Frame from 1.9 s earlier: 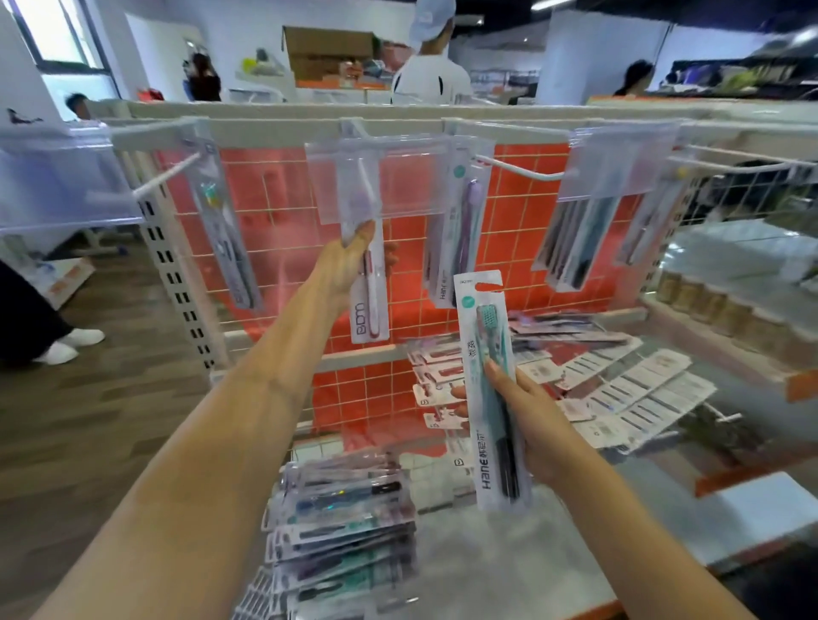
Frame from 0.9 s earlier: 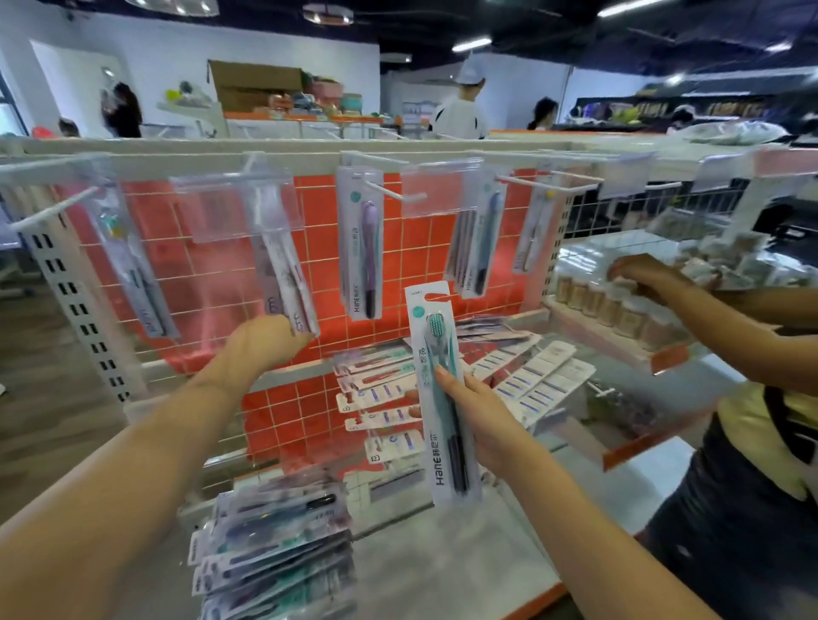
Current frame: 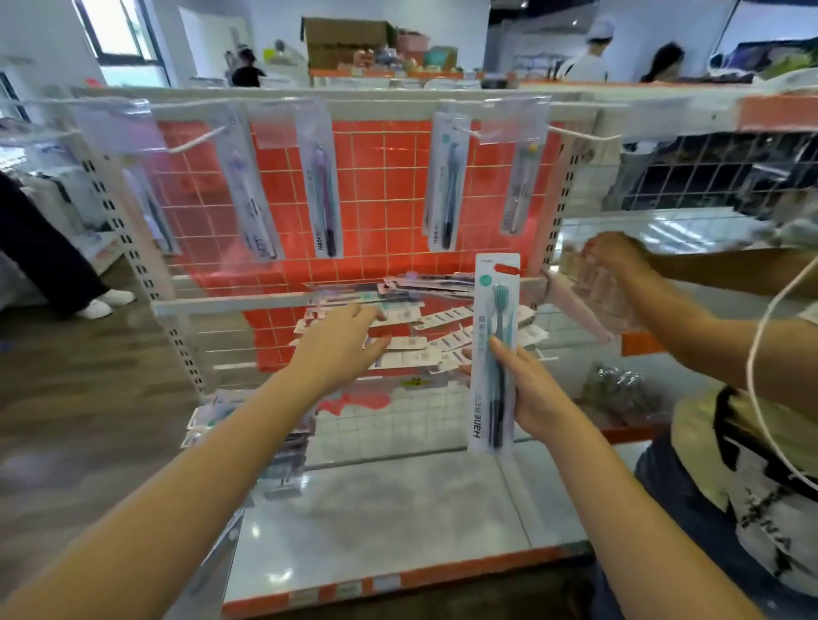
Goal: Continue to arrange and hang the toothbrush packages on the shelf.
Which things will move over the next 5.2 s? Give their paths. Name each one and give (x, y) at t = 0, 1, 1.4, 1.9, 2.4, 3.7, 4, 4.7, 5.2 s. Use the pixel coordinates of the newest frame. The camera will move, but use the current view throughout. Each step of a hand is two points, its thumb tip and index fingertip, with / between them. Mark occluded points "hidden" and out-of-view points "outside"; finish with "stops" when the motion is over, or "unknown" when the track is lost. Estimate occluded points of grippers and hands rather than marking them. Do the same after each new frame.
teal Hane toothbrush pack: (495, 353) (526, 471) (492, 474) (472, 473) (471, 444) (445, 351) (443, 350) (437, 358) (437, 358)
left hand: (390, 332)/(382, 313) (465, 459)/(466, 456) (448, 473)/(447, 471) (427, 462)/(427, 449) (432, 460)/(431, 452) (394, 475)/(394, 473) (385, 473)/(384, 469) (405, 464)/(402, 462) (431, 465)/(429, 462)
right hand: (486, 339)/(471, 340) (522, 463)/(510, 458) (487, 465)/(480, 462) (467, 466)/(463, 451) (468, 438)/(462, 421) (437, 338)/(434, 353) (429, 347)/(435, 344) (438, 466)/(442, 461) (451, 467)/(452, 459)

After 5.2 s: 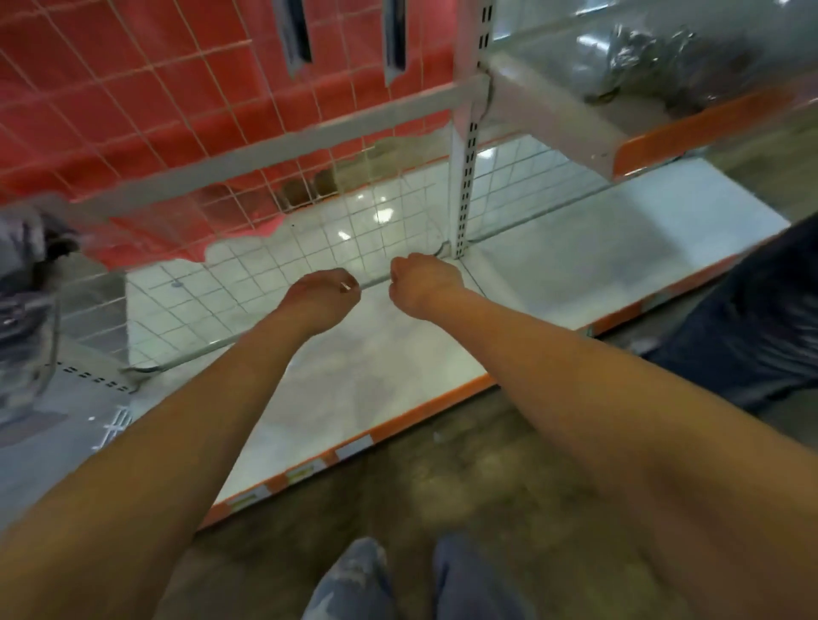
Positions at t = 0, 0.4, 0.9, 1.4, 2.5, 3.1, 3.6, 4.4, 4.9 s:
left hand: (358, 283)/(357, 281) (417, 182)/(409, 201) unknown
right hand: (396, 275)/(397, 264) (466, 144)/(461, 160) unknown

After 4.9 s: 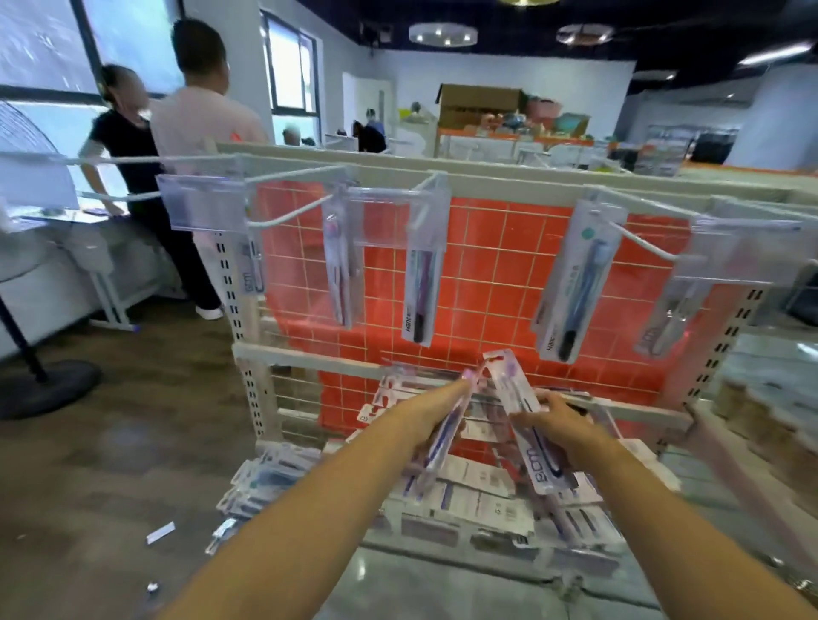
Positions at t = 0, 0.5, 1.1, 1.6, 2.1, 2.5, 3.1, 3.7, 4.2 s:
purple BDM toothbrush pack: (444, 435) (454, 444) (457, 520) (399, 535) (294, 513) (286, 495) (367, 541) outside outside
purple BDM toothbrush pack: (528, 422) (535, 453) (564, 543) (523, 573) (414, 537) (400, 538) outside outside outside
left hand: (471, 372)/(462, 400) (478, 400)/(469, 409) (486, 477)/(497, 481) (426, 491)/(445, 486) (326, 464)/(351, 479) (313, 460)/(352, 452) (408, 500)/(432, 523) outside outside
right hand: (509, 418)/(522, 404) (524, 429)/(514, 435) (556, 527)/(536, 498) (508, 519)/(480, 535) (393, 508)/(382, 491) (382, 484)/(382, 482) (477, 542)/(460, 561) outside outside

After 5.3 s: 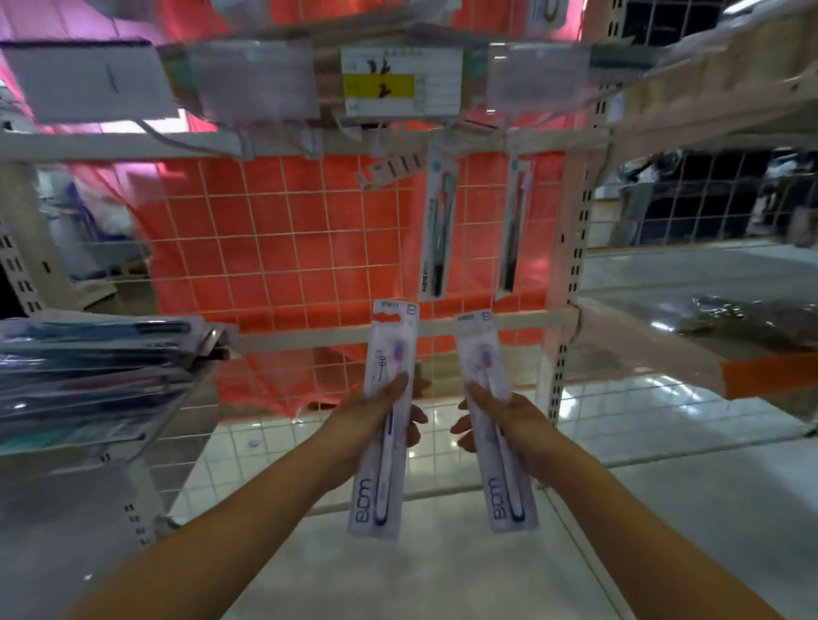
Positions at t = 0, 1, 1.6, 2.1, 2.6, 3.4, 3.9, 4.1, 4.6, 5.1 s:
purple BDM toothbrush pack: (385, 419) (401, 263) (384, 242) (381, 235) (376, 230) (374, 234) (374, 234) (374, 234) (374, 234) hidden
purple BDM toothbrush pack: (496, 422) (516, 366) (521, 407) (510, 416) (499, 426) (432, 270) (410, 260) (402, 250) (394, 240) (381, 231)
left hand: (411, 375)/(417, 399) (435, 193)/(445, 226) (403, 200)/(419, 229) (394, 191)/(403, 219) (388, 207)/(377, 236) (364, 303)/(363, 297) (321, 328)/(322, 326) (316, 348)/(317, 346) (297, 367)/(306, 360) (330, 353)/(339, 347)
right hand: (464, 383)/(458, 409) (487, 325)/(477, 350) (490, 367)/(483, 390) unknown

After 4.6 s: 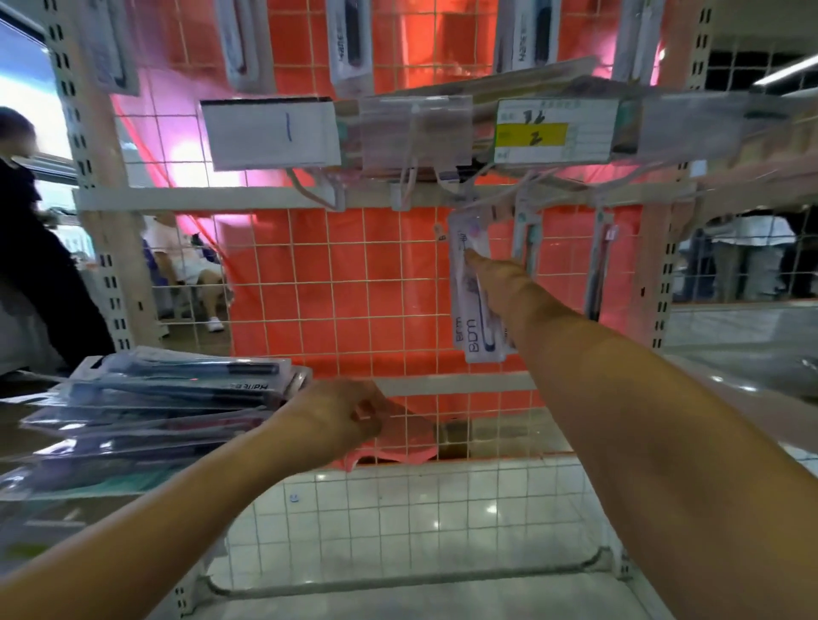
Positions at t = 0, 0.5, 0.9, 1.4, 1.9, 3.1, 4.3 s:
teal Hane toothbrush pack: hidden hidden hidden hidden (508, 168) (508, 168) (505, 135)
left hand: (388, 416)/(396, 409) (418, 403)/(424, 397) (475, 451)/(472, 450) (589, 464)/(569, 457) outside (500, 63)/(489, 97) (519, 84)/(509, 123)
right hand: (465, 247)/(470, 278) (483, 320)/(487, 312) (517, 482)/(523, 481) (638, 461)/(636, 474) outside (581, 119)/(566, 128) (531, 145)/(516, 142)

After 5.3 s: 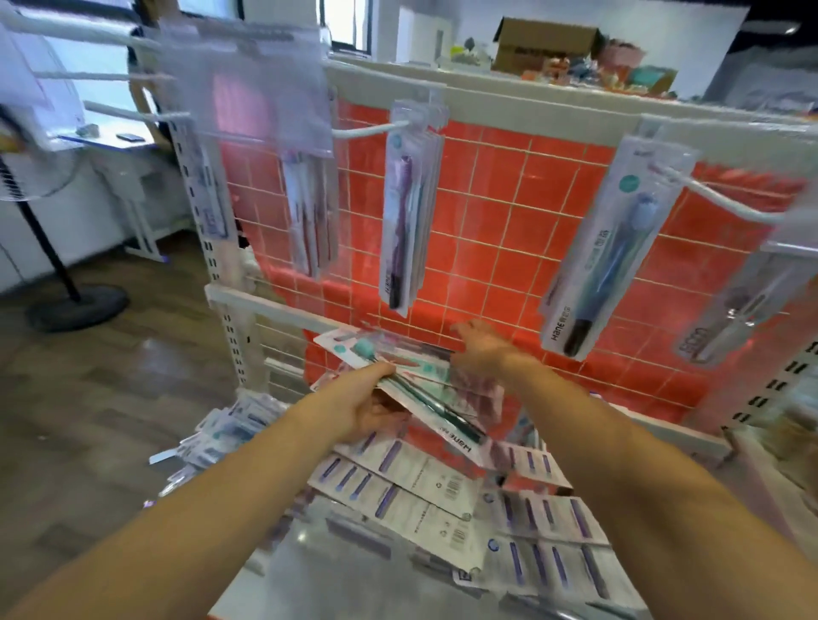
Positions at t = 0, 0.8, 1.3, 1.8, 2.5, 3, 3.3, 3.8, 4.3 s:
teal Hane toothbrush pack: (409, 394) (427, 392) (421, 432) (350, 463) (235, 464) (201, 458) (181, 448) (134, 430) (96, 417)
pink Hane toothbrush pack: (415, 348) (452, 347) (482, 412) (408, 494) (297, 509) (280, 482) (257, 481) (213, 448) (194, 439)
left hand: (402, 372)/(408, 383) (416, 368)/(420, 378) (425, 392)/(428, 410) (371, 412)/(385, 435) (265, 413)/(300, 444) (216, 397)/(265, 434) (197, 397)/(248, 425) (145, 358)/(203, 399) (95, 344)/(181, 387)
right hand: (459, 360)/(451, 324) (460, 357)/(463, 345) (478, 408)/(484, 413) (415, 477)/(404, 478) (288, 518)/(312, 440) (301, 452)/(267, 440) (254, 475)/(252, 435) (214, 420)/(212, 405) (217, 396)/(179, 397)

